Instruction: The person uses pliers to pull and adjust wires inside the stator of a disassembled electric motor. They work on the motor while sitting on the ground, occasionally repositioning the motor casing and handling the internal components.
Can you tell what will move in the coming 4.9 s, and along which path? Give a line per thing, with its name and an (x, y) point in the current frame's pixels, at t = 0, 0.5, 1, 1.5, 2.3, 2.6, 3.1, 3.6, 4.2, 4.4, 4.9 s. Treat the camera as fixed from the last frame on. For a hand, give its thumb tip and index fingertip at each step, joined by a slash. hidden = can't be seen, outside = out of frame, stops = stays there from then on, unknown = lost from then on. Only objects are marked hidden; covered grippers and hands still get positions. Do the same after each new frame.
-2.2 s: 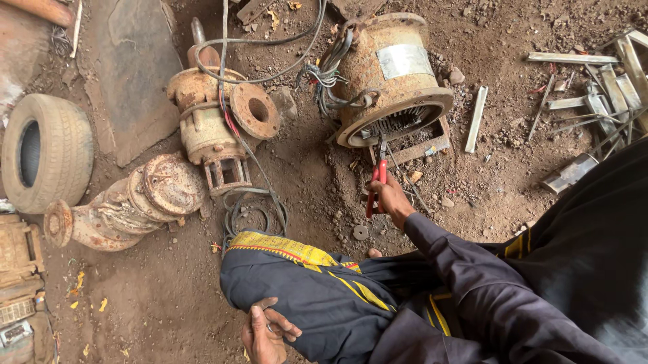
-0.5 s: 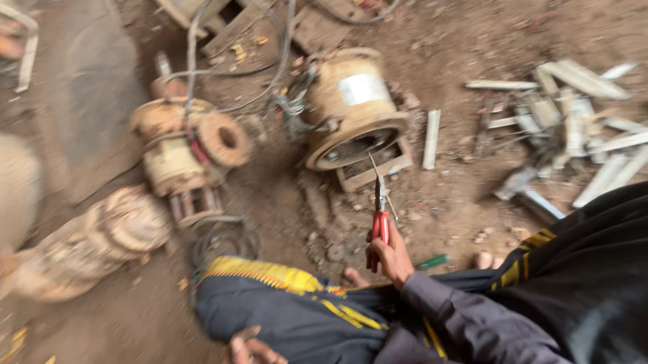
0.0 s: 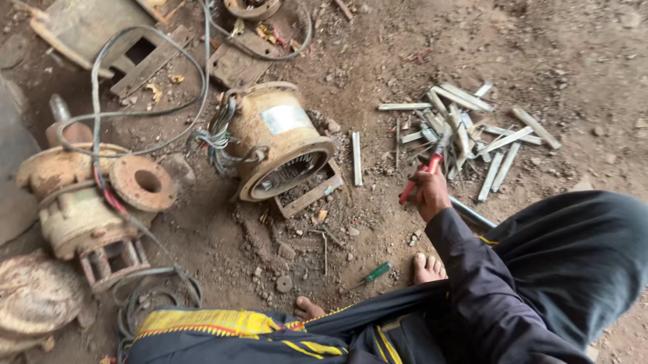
red-handled pliers: (430, 165) (372, 202) (292, 218) (279, 223) (268, 221) (273, 220) (300, 260) (298, 235) (288, 222) stops
right hand: (414, 176)/(422, 158) (368, 212)/(360, 200) (287, 232)/(279, 224) (276, 234)/(266, 223) (258, 223)/(263, 228) (263, 231)/(270, 231) (295, 262)/(291, 261) (300, 261)/(282, 240) (291, 242)/(276, 225) (289, 236)/(272, 221) (280, 234)/(273, 226)

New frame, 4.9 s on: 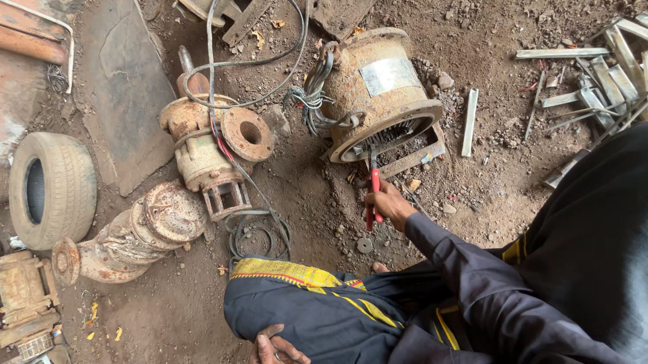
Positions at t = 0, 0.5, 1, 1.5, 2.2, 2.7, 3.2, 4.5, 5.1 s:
red-handled pliers: (374, 186) (382, 179) (382, 185) (383, 182) (402, 269) (426, 278) (431, 274) (382, 194) (371, 191)
small white insulation scrap: hidden hidden hidden hidden (370, 220) (387, 226) (368, 213) hidden hidden
left hand: (259, 332)/(284, 325) (259, 329)/(280, 316) (266, 321)/(272, 307) (255, 327)/(280, 317) (260, 327)/(286, 317) (369, 257)/(367, 238) (369, 218)/(367, 208) (361, 112)/(348, 112) (355, 125)/(336, 115)
right hand: (366, 199)/(360, 188) (376, 193)/(378, 181) (378, 186)/(377, 191) (381, 196)/(379, 191) (416, 303)/(402, 277) (447, 321)/(445, 300) (449, 316)/(413, 275) (379, 210)/(366, 195) (366, 214)/(356, 192)

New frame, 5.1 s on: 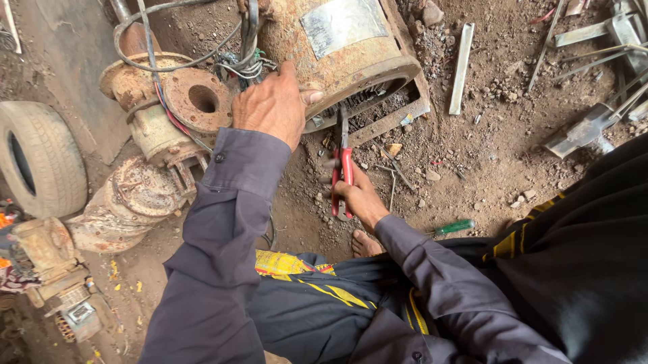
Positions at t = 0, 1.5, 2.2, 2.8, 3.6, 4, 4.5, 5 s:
red-handled pliers: (343, 162) (356, 148) (355, 152) (348, 164) (342, 159) (337, 157) (338, 150) (349, 157)
left hand: (308, 94)/(284, 81) (313, 93)/(285, 77) (310, 91)/(285, 75) (308, 89)/(285, 76) (308, 94)/(284, 69) (311, 94)/(286, 70) (313, 91)/(287, 67) (298, 89)/(286, 75)
right hand: (337, 190)/(327, 163) (348, 178)/(357, 155) (354, 177)/(354, 164) (353, 191)/(352, 179) (337, 181)/(327, 160) (331, 176)/(322, 157) (328, 158)/(330, 156) (341, 178)/(335, 157)

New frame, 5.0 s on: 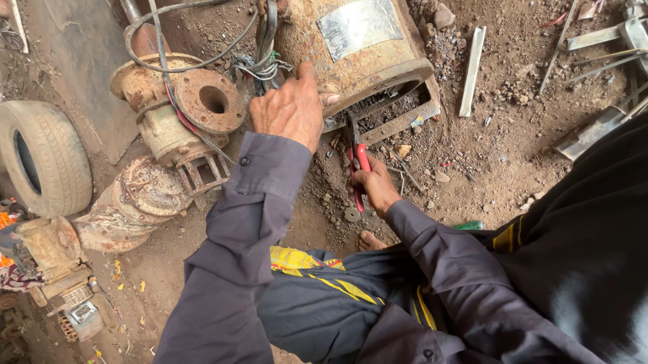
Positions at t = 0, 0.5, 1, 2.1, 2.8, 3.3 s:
red-handled pliers: (358, 158) (369, 202) (386, 173) (368, 144) (369, 139) (370, 136)
left hand: (311, 90)/(299, 76) (311, 85)/(305, 79) (316, 76)/(303, 61) (344, 63)/(328, 58) (344, 66)/(330, 62) (341, 62)/(326, 57)
right hand: (351, 178)/(345, 158) (360, 198)/(356, 203) (383, 198)/(370, 176) (333, 151)/(354, 137) (307, 136)/(328, 127) (350, 149)/(364, 144)

